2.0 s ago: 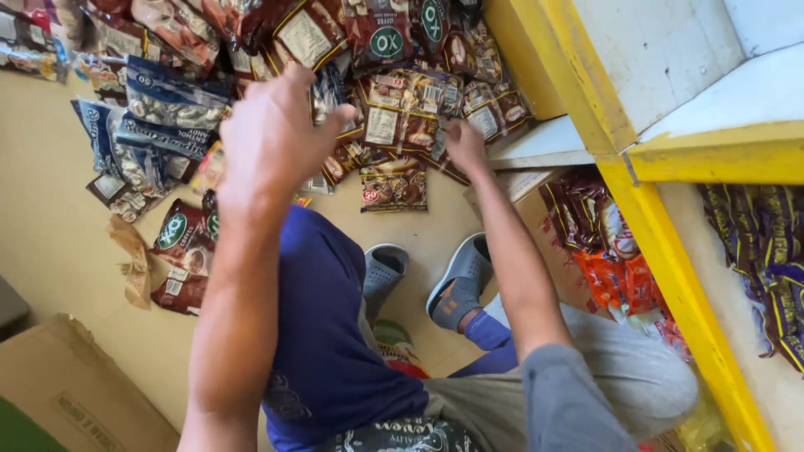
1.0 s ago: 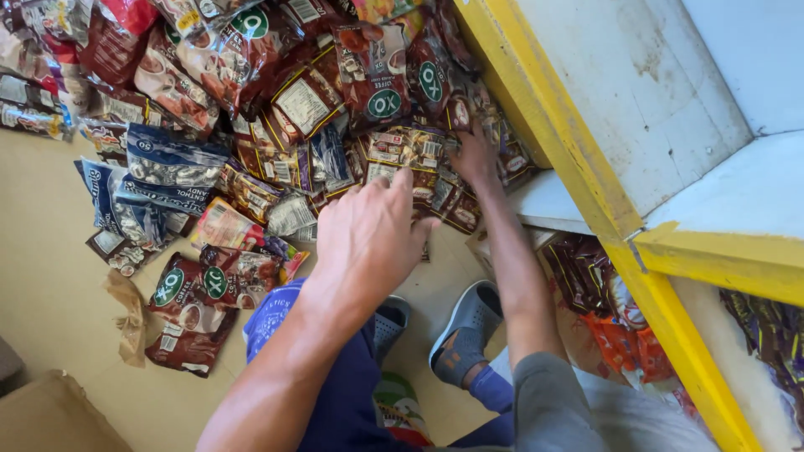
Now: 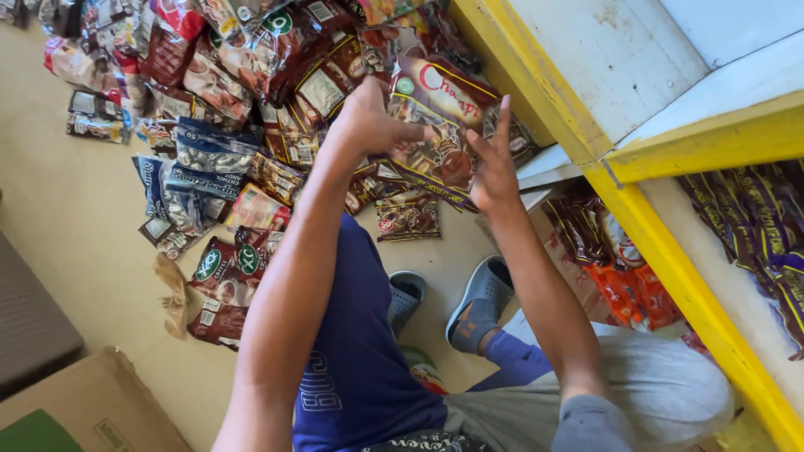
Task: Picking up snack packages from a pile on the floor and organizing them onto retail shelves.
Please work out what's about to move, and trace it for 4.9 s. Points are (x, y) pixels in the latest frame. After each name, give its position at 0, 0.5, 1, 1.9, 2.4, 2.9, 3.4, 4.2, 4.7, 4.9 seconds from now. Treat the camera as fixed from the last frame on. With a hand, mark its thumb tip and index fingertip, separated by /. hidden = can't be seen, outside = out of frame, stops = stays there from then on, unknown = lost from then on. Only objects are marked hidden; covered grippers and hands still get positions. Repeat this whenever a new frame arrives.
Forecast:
maroon Champi candy bag: (440, 132) (423, 153) (451, 167) (495, 161) (466, 161) (460, 150) (487, 172) (535, 262) (696, 401) (794, 426)
left hand: (424, 133)/(387, 102) (421, 118)/(387, 88) (410, 100)/(414, 86) (455, 145)/(457, 111) (435, 158)/(431, 122) (435, 160)/(434, 116) (443, 186)/(452, 125) (464, 202)/(475, 168) (554, 234)/(570, 198) (604, 266)/(620, 208)
right hand: (468, 135)/(488, 94) (443, 139)/(448, 106) (457, 151)/(461, 115) (486, 188)/(498, 148) (480, 184)/(494, 138) (476, 182)/(493, 135) (506, 184)/(514, 153) (534, 219)/(548, 188) (631, 326)/(682, 257) (728, 358)/outside

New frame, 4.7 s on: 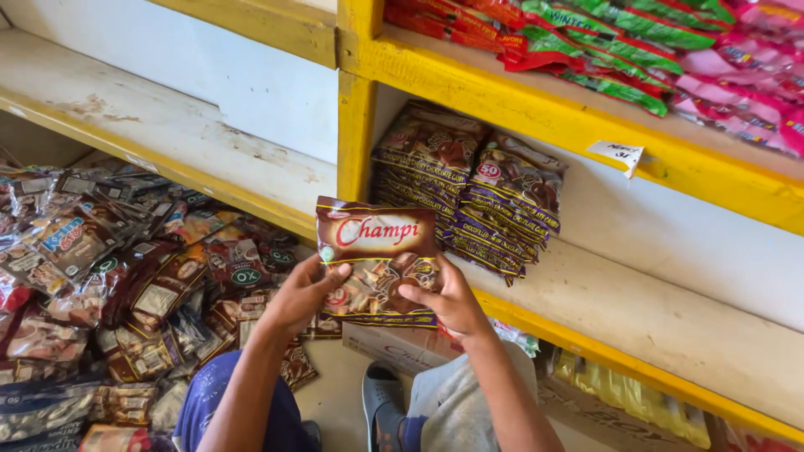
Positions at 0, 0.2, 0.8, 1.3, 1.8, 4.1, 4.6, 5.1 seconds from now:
maroon Champi candy bag: (377, 261) (412, 250) (455, 125) (440, 137) (443, 144) hidden hidden hidden
left hand: (350, 272)/(355, 257) (378, 273)/(378, 249) (421, 127)/(410, 108) (423, 137)/(410, 106) (455, 130)/(457, 115) (240, 344)/(213, 338) (402, 279)/(400, 275) (356, 286)/(344, 267)
right hand: (401, 291)/(405, 251) (439, 277)/(446, 230) (482, 145)/(520, 110) (437, 172)/(459, 128) (437, 163)/(465, 120) unknown

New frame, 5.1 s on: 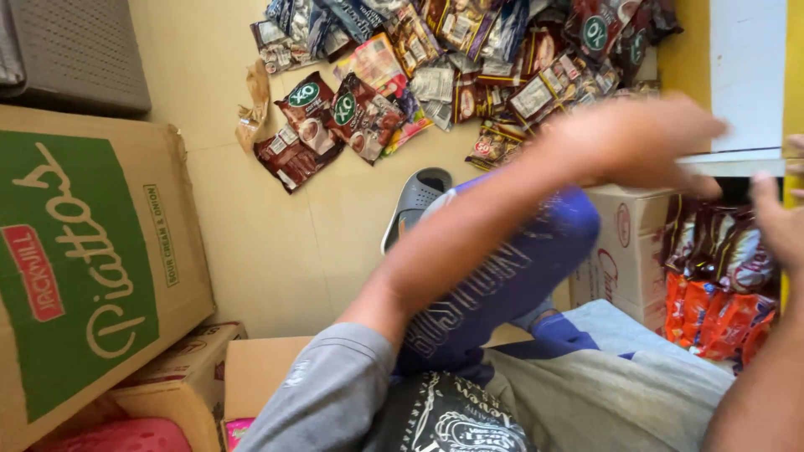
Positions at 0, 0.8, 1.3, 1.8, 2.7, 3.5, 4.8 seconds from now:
maroon Champi candy bag: (459, 23) (459, 23) outside (500, 33) (515, 138) stops
brown XO coffee candy bag: outside outside outside outside outside outside (423, 2)
left hand: (708, 185)/(720, 137) (426, 74)/(401, 7) (414, 68)/(409, 22) (454, 102)/(455, 61) outside (377, 43)/(350, 41) outside
right hand: (745, 178)/(773, 146) (544, 246)/(547, 204) (530, 276)/(521, 232) (540, 274)/(547, 225) (549, 286)/(554, 236) (540, 291)/(547, 239) (556, 186)/(589, 141)

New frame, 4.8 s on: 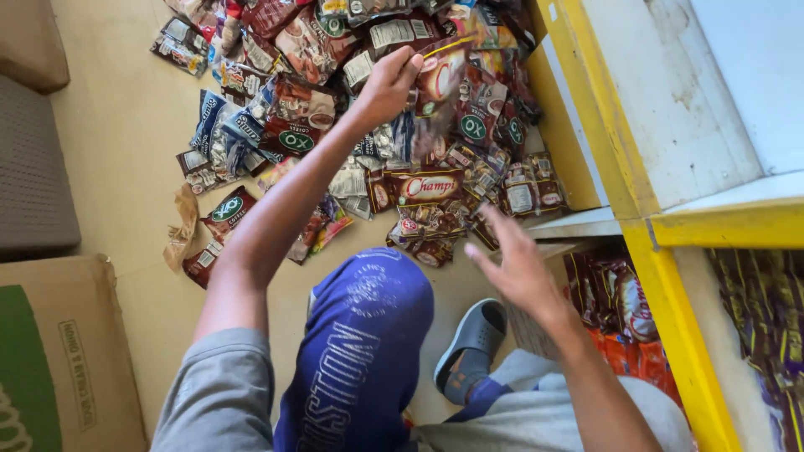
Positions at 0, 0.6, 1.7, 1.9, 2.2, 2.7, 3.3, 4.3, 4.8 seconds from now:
maroon Champi candy bag: (440, 90) (526, 135) (573, 204) (571, 196) (570, 192) (577, 204) (576, 197) (567, 223) (556, 235)
left hand: (420, 57)/(419, 69) (481, 87)/(502, 94) (541, 206)/(551, 178) (541, 203)/(547, 178) (536, 205)/(542, 179) (507, 190)/(534, 169) (500, 145)/(568, 176) (524, 184)/(569, 205) (511, 237)/(526, 215)
right hand: (470, 247)/(490, 203) (537, 173)/(548, 133) (590, 228)/(591, 194) (594, 226)/(586, 197) (584, 230)/(579, 205) (585, 228)/(595, 199) (565, 213)/(629, 167) (555, 241)/(630, 188) (594, 256)/(614, 199)

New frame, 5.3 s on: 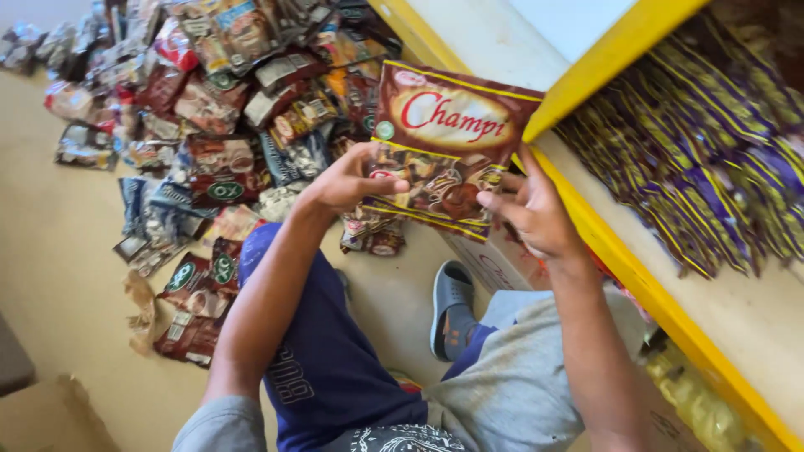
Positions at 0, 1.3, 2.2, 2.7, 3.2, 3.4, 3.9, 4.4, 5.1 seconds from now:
maroon Champi candy bag: (450, 151) outside outside outside outside outside outside outside hidden
left hand: (403, 189)/(411, 170) outside outside (739, 292)/(787, 280) (604, 281)/(630, 272) (596, 244)/(613, 233) (493, 158)/(497, 152) (444, 137)/(443, 133) (334, 136)/(332, 132)
right hand: (483, 196)/(508, 129) outside outside outside outside outside outside/(578, 439) (616, 317)/(604, 313) (435, 201)/(445, 191)

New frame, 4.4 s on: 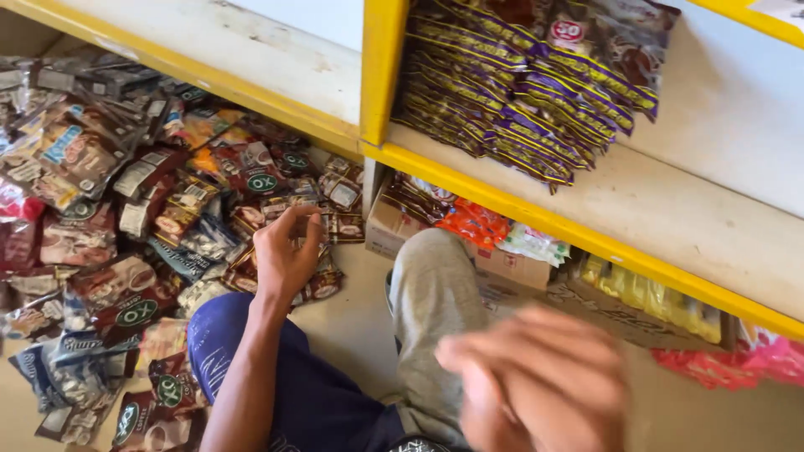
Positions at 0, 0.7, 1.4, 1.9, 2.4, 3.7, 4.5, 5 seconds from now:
maroon Champi candy bag: (258, 261) (258, 261) (258, 261) (251, 270) (271, 268) (263, 253) (247, 232) (241, 236)
left hand: (316, 215)/(314, 211) (216, 256)/(213, 253) (271, 282)/(246, 285) (279, 288)/(275, 286) (278, 301)/(272, 302) (277, 265)/(239, 280) (268, 249)/(254, 230) (273, 249)/(271, 245)
right hand: (469, 351)/(462, 350) (347, 258)/(354, 242) (321, 263)/(321, 245) (303, 255)/(308, 227) (320, 262)/(327, 229) (299, 250)/(288, 220) (306, 233)/(296, 210) (305, 228)/(297, 218)

